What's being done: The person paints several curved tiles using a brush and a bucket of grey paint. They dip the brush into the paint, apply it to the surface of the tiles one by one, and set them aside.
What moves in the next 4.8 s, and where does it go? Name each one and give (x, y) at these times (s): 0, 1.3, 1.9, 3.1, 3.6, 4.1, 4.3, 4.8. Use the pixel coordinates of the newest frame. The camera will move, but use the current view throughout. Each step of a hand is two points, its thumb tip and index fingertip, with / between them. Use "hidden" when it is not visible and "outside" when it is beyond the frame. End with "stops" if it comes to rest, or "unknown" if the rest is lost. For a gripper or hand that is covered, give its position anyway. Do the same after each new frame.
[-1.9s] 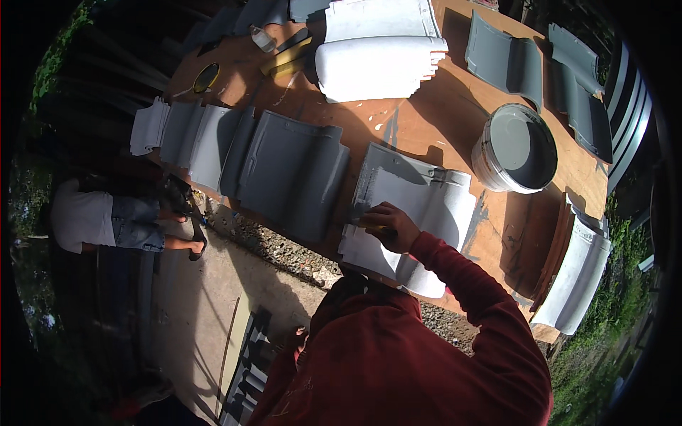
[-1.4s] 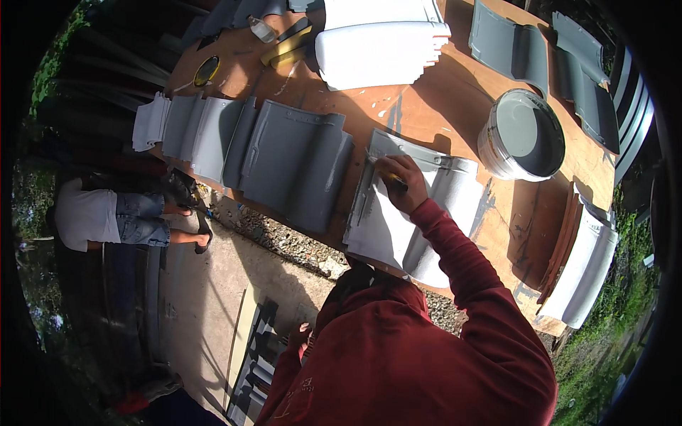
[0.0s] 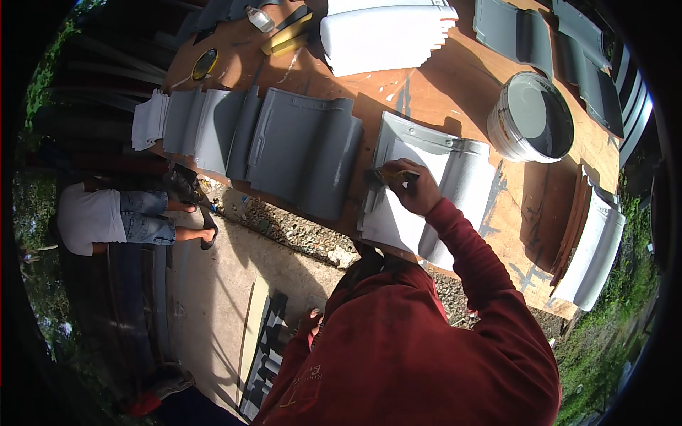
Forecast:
yellow-handled paintbrush: (394, 175) (387, 144) (381, 161) (373, 245) (566, 118) (568, 123) (557, 158) (469, 184)
left hand: (320, 313)/(318, 307) (331, 305)/(329, 300) (334, 306)/(331, 301) (328, 299)/(325, 293) (323, 293)/(322, 287) (322, 305)/(321, 298) (323, 305)/(319, 300) (321, 288)/(318, 282)
right hand: (390, 181)/(384, 172) (383, 153)/(374, 145) (383, 161)/(375, 154) (379, 247)/(366, 235) (561, 113)/(562, 111) (557, 116)/(554, 115) (550, 155)/(548, 146) (461, 198)/(461, 193)

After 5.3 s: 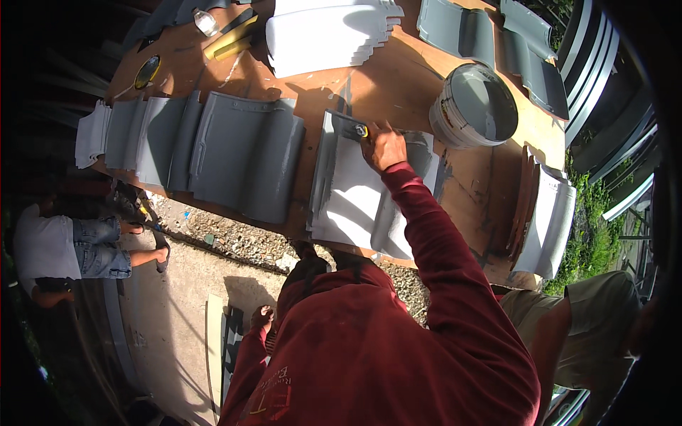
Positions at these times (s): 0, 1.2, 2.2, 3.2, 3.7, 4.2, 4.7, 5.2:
yellow-handled paintbrush: (360, 131) (411, 110) (355, 176) (347, 161) (350, 158) (508, 101) (490, 96) (460, 177)
left hand: (272, 311)/(271, 304) (273, 298)/(269, 293) (278, 306)/(274, 301) (288, 312)/(285, 308) (290, 314)/(286, 310) (293, 293)/(292, 292) (290, 289)/(287, 281) (293, 302)/(290, 297)
right hand: (371, 139)/(373, 130) (412, 121)/(412, 111) (355, 185)/(350, 179) (350, 164)/(348, 155) (351, 167)/(345, 158) (497, 101)/(498, 97) (488, 100)/(488, 100) (457, 180)/(460, 171)

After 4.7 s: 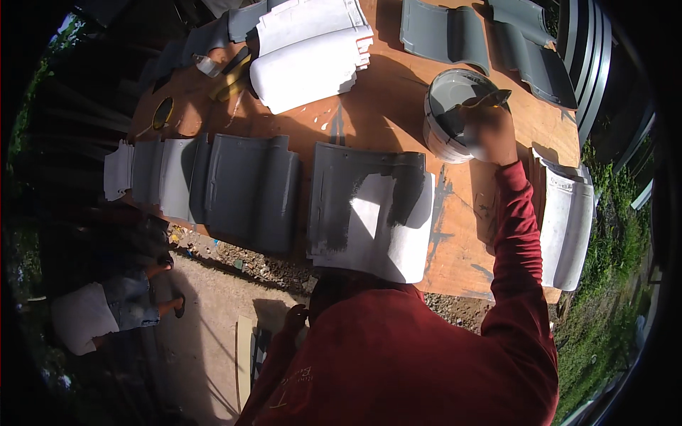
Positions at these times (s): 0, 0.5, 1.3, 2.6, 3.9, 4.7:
yellow-handled paintbrush: (475, 104) (452, 198) (440, 175) (456, 218) (446, 251) (449, 269)
left hand: (308, 309)/(305, 302) (311, 322)/(309, 316) (294, 301)/(292, 295) (271, 309)/(270, 303) (296, 314)/(294, 307) (310, 331)/(308, 326)
right hand: (472, 110)/(474, 109) (448, 202)/(451, 191) (443, 185)/(443, 166) (451, 220)/(454, 213) (450, 245)/(448, 247) (455, 261)/(457, 262)

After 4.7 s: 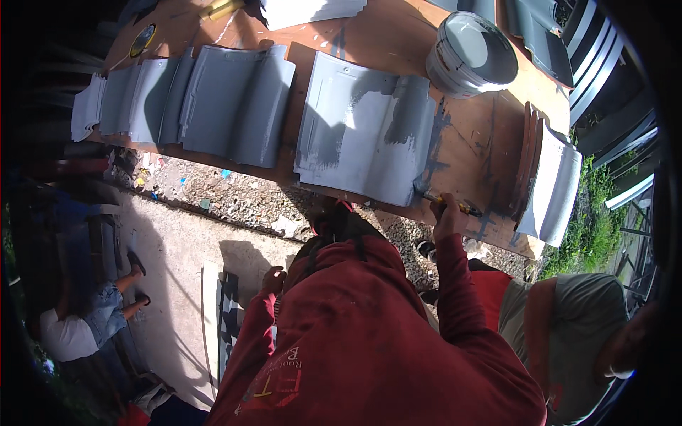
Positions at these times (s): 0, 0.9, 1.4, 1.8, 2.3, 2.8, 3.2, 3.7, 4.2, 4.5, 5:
yellow-handled paintbrush: (443, 200) (430, 183) (434, 185) (422, 238) (428, 173) (444, 89) (405, 216) (413, 112) (375, 205) (403, 216) (348, 200)
left hand: (285, 272)/(283, 266) (307, 290)/(303, 285) (338, 303)/(334, 298) (348, 301)/(340, 297) (346, 301)/(342, 296) (347, 297)/(343, 293) (343, 285)/(338, 281) (333, 277)/(328, 273) (344, 291)/(339, 289) (334, 279)/(330, 276) (362, 294)/(359, 292)
right hand: (450, 192)/(451, 195) (430, 185)/(428, 176) (433, 188)/(431, 177) (423, 231)/(418, 225) (428, 174)/(424, 166) (438, 94)/(437, 85) (406, 211)/(398, 204) (407, 129)/(406, 124) (379, 206)/(373, 199) (413, 218)/(404, 220) (353, 199)/(344, 203)

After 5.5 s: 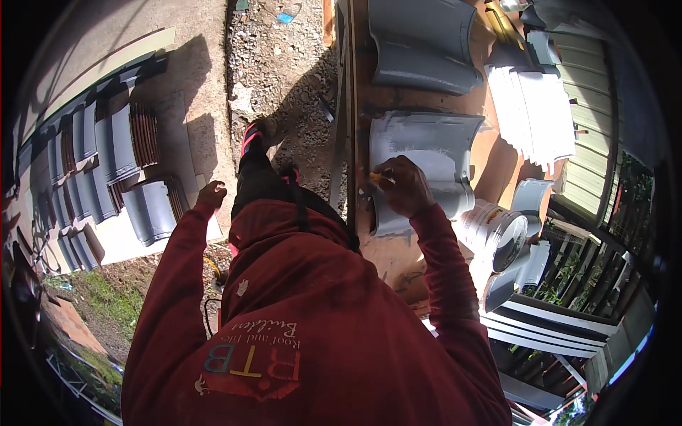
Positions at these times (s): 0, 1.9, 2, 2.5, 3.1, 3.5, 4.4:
yellow-handled paintbrush: (377, 178) (392, 186) (402, 179) (529, 237) (518, 255) (505, 242) (398, 182)
left hand: (223, 190)/(221, 184) (232, 182)/(234, 178) (232, 180)/(234, 176) (218, 143)/(222, 136) (224, 152)/(225, 146) (222, 165)/(226, 159) (199, 176)/(201, 172)
right hand: (376, 185)/(376, 179) (385, 183)/(389, 184) (390, 182)/(393, 184) (528, 232)/(532, 230) (518, 254)/(517, 251) (508, 237)/(505, 235) (390, 187)/(394, 188)

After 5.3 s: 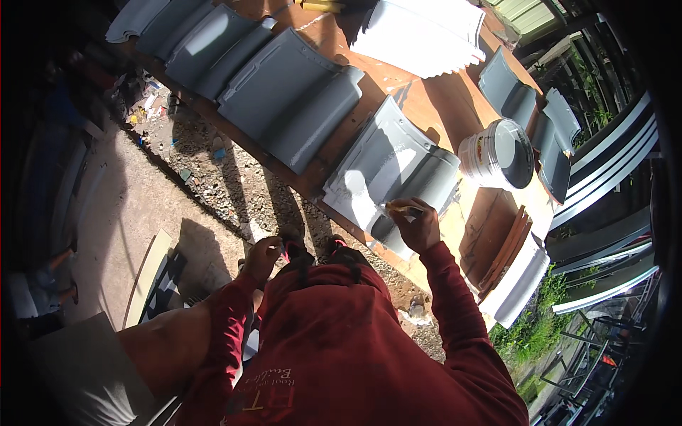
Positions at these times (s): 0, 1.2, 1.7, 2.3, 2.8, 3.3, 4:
yellow-handled paintbrush: (396, 209) (361, 236) (360, 250) (351, 215) (348, 204) (351, 198) (355, 214)
left hand: (277, 250)/(279, 240) (292, 327)/(289, 324) (296, 320)/(291, 316) (281, 323)/(278, 319) (282, 307)/(278, 303) (282, 309)/(279, 306) (265, 295)/(263, 292)
right hand: (393, 212)/(395, 204) (369, 246)/(356, 238) (365, 253)/(362, 249) (351, 217)/(346, 208) (343, 207)/(343, 200) (343, 195)/(342, 187) (346, 214)/(351, 212)

